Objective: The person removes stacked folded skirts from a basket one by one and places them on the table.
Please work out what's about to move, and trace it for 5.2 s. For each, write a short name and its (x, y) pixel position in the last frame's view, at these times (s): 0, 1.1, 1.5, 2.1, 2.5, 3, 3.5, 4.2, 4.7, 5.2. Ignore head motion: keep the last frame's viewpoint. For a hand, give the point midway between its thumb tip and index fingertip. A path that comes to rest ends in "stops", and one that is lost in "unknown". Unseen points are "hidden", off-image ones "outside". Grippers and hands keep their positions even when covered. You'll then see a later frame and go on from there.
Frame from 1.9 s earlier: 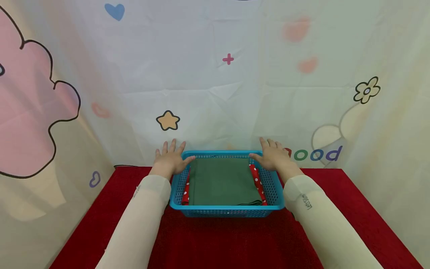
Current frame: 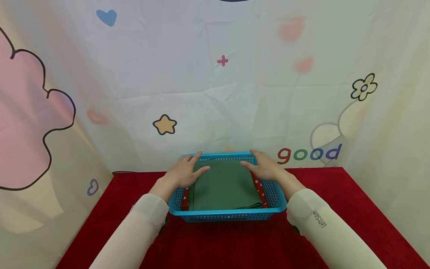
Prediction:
green folded skirt: (223, 186) (223, 186) (223, 186) (224, 186) (225, 187) (225, 183) (222, 178) (210, 172) (194, 171) (179, 172)
left hand: (208, 158) (203, 164) (203, 169) (204, 174) (205, 174) (202, 171) (199, 165) (188, 159) (174, 159) (161, 159)
right hand: (247, 155) (244, 162) (245, 165) (242, 172) (242, 176) (243, 171) (242, 164) (231, 158) (216, 158) (204, 160)

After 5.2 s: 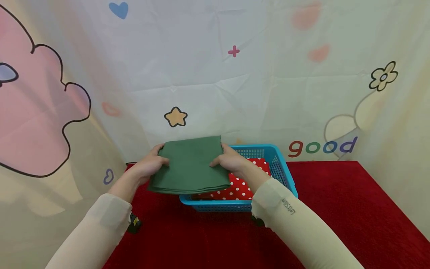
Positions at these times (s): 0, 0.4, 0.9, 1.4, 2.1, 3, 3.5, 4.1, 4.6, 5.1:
green folded skirt: (190, 164) (179, 166) (165, 168) (148, 176) (144, 185) (143, 194) (144, 195) (150, 194) stops
left hand: (172, 152) (162, 153) (149, 154) (136, 158) (137, 165) (140, 174) (138, 177) (139, 171) (148, 164) (162, 156)
right hand: (214, 153) (205, 153) (193, 154) (177, 161) (167, 170) (168, 179) (168, 179) (163, 172) (167, 160) (181, 153)

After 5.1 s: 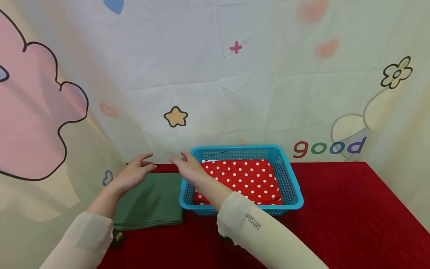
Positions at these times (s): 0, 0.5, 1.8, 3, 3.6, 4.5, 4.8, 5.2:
left hand: (162, 157) (179, 154) (210, 159) (215, 167) (214, 167) (215, 163) (214, 164) (213, 167)
right hand: (181, 154) (196, 151) (247, 153) (264, 164) stops

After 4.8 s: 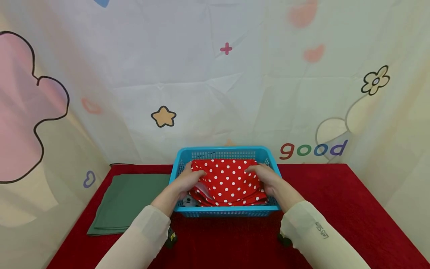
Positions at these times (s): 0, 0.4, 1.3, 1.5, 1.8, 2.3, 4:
red skirt with white polka dots: (227, 182) (226, 182) (227, 178) (228, 176) (230, 172) (242, 168) (309, 172)
left hand: (203, 165) (202, 168) (200, 163) (199, 162) (199, 158) (212, 161) (273, 166)
right hand: (250, 166) (250, 167) (255, 162) (256, 160) (260, 156) (272, 152) (333, 154)

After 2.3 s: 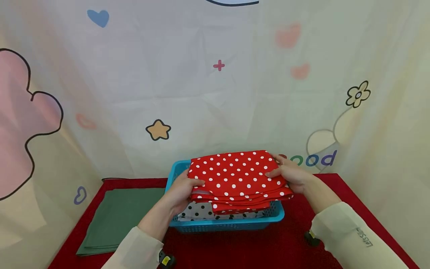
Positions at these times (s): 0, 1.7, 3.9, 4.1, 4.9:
red skirt with white polka dots: (236, 179) (301, 181) (321, 202) (321, 203) (317, 203)
left hand: (207, 172) (266, 176) (293, 200) (292, 203) (302, 208)
right hand: (266, 162) (323, 163) (340, 184) (341, 186) unknown

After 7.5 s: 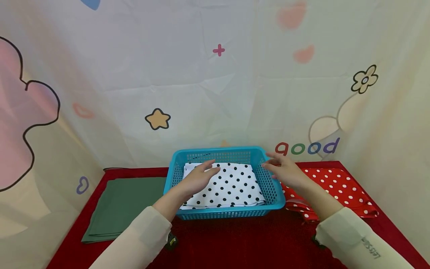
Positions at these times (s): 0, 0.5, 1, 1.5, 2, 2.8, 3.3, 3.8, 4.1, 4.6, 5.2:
white skirt with black polka dots: (223, 185) (223, 185) (223, 185) (222, 186) (221, 186) (221, 187) (221, 186) (222, 184) (222, 181) (224, 173) (222, 172)
left hand: (220, 162) (205, 162) (197, 166) (198, 170) (199, 176) (201, 180) (202, 179) (200, 175) (201, 171) (201, 162) (199, 164)
right hand: (262, 157) (253, 161) (249, 167) (246, 172) (245, 176) (244, 177) (242, 178) (243, 175) (245, 169) (251, 159) (253, 156)

